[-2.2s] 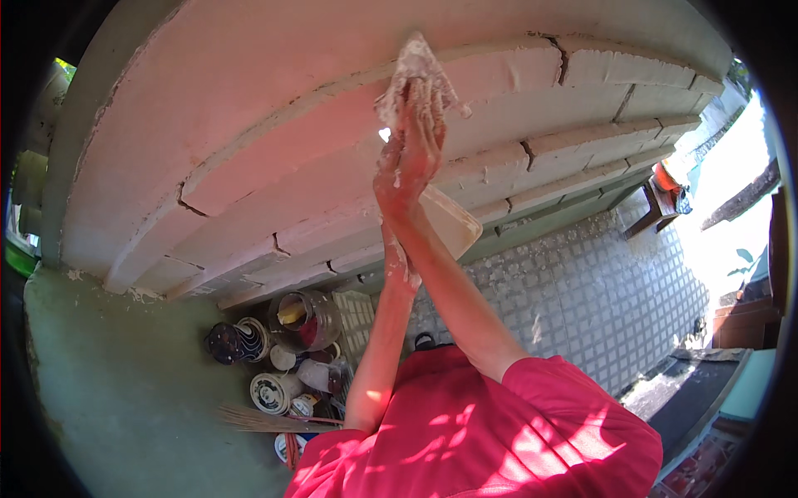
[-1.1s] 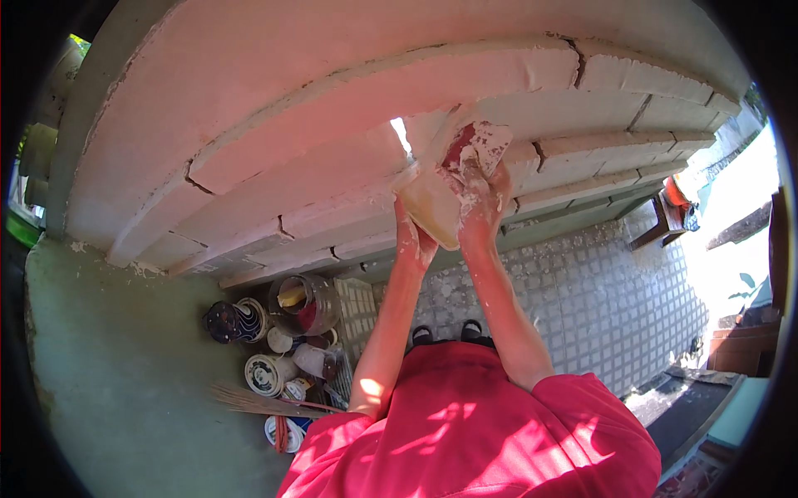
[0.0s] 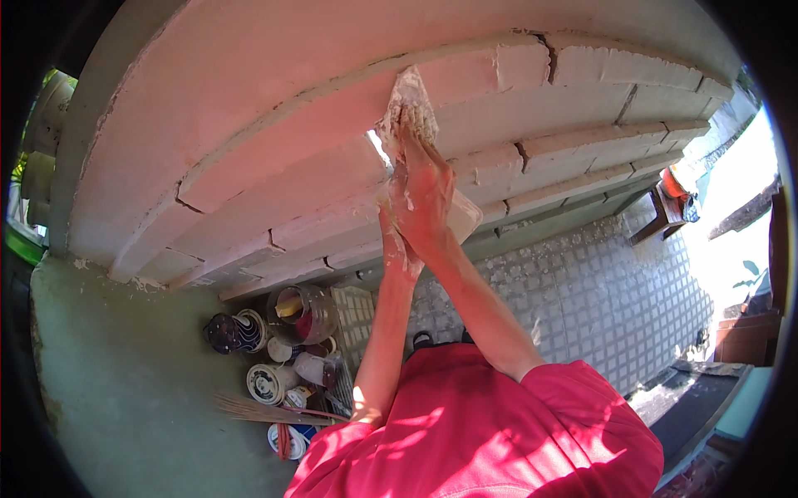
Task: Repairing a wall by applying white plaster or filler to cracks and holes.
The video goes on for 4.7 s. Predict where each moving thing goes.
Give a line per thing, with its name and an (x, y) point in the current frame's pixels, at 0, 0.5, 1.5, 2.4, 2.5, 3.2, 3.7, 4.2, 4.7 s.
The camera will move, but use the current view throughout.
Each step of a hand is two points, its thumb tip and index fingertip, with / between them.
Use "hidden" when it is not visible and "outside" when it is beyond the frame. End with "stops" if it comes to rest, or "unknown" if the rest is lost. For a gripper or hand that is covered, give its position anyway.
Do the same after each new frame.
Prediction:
plaster-covered red putty scraper: (408, 105) (467, 89) (424, 121) (438, 108) (452, 110) (504, 93) (487, 97) (450, 109) (462, 201)
rectangular plastic tub of plaster: (443, 214) (424, 211) (413, 205) (418, 205) (423, 207) (439, 216) (433, 208) (420, 208) (431, 223)
right hand: (413, 155)/(410, 116) (459, 143)/(461, 102) (437, 174)/(425, 132) (459, 158)/(453, 119) (476, 159)/(470, 118) (500, 146)/(504, 110) (478, 153)/(482, 115) (460, 167)/(458, 127) (466, 209)/(463, 203)

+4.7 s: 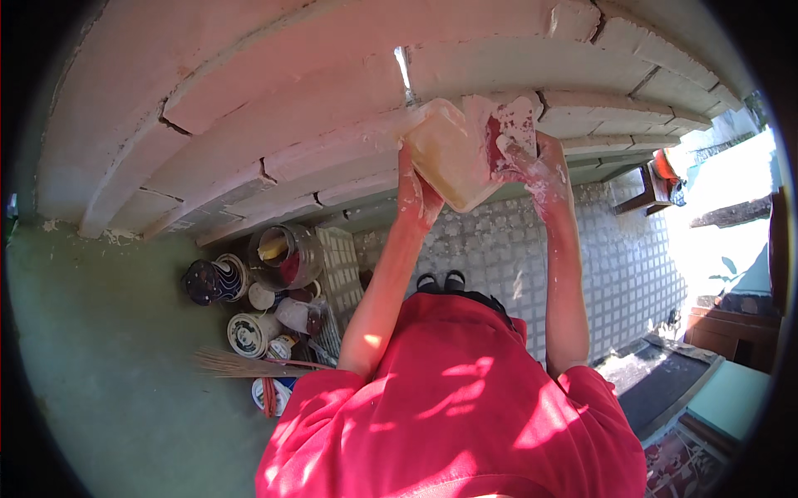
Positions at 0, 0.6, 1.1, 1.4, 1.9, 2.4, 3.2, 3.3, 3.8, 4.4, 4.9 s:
plaster-covered red putty scraper: (500, 134) (479, 178) (519, 173) (558, 165) (604, 125) (612, 100) (609, 37) (610, 34) (615, 39) (603, 39) (606, 33)
rectangular plastic tub of plaster: (453, 156) (469, 198) (513, 185) (542, 176) (564, 132) (562, 112) (559, 97) (561, 101) (552, 109) (550, 117) (546, 121)
left hand: (401, 140)/(428, 130) (424, 161)/(465, 161) (476, 153)/(502, 155) (509, 143)/(526, 149) (533, 105)/(545, 106) (530, 82)/(542, 82) (532, 69)/(542, 64) (531, 71)/(540, 65) (530, 83)/(535, 78) (526, 88)/(532, 83) (518, 95)/(526, 91)
right hand: (506, 142)/(498, 137) (488, 177)/(490, 151) (528, 174)/(529, 151) (570, 158)/(564, 140) (624, 132)/(616, 109) (627, 110)/(618, 95) (595, 64)/(604, 35) (596, 65)/(603, 37) (606, 67)/(611, 44) (592, 71)/(599, 43) (587, 55)/(599, 34)

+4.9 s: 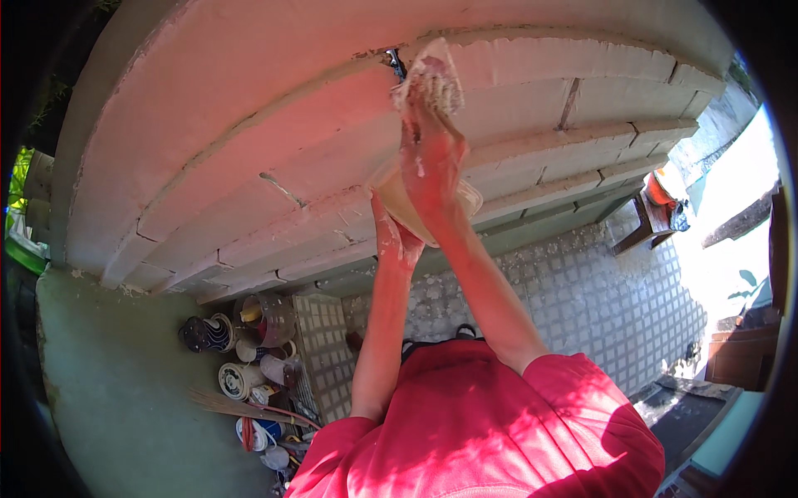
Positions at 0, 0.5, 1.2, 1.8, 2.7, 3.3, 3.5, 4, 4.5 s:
plaster-covered red putty scraper: (431, 77) (453, 75) (425, 91) (472, 162) (404, 276) (403, 290) (439, 282) (539, 272) (622, 275)
rectangular plastic tub of plaster: (416, 199) (413, 204) (415, 207) (433, 220) (415, 281) (418, 298) (432, 295) (502, 281) (592, 279)
left hand: (368, 185)/(398, 170) (366, 195)/(394, 179) (372, 195)/(400, 180) (378, 207)/(411, 191) (374, 256)/(414, 250) (377, 267)/(421, 264) (385, 264)/(431, 263) (459, 247)/(500, 249) (581, 238)/(596, 249)
right hand: (412, 118)/(417, 86) (439, 114)/(441, 87) (441, 142)/(437, 101) (473, 185)/(467, 170) (409, 284)/(410, 268) (404, 295)/(408, 280) (433, 287)/(439, 272) (538, 270)/(536, 257) (623, 279)/(630, 261)

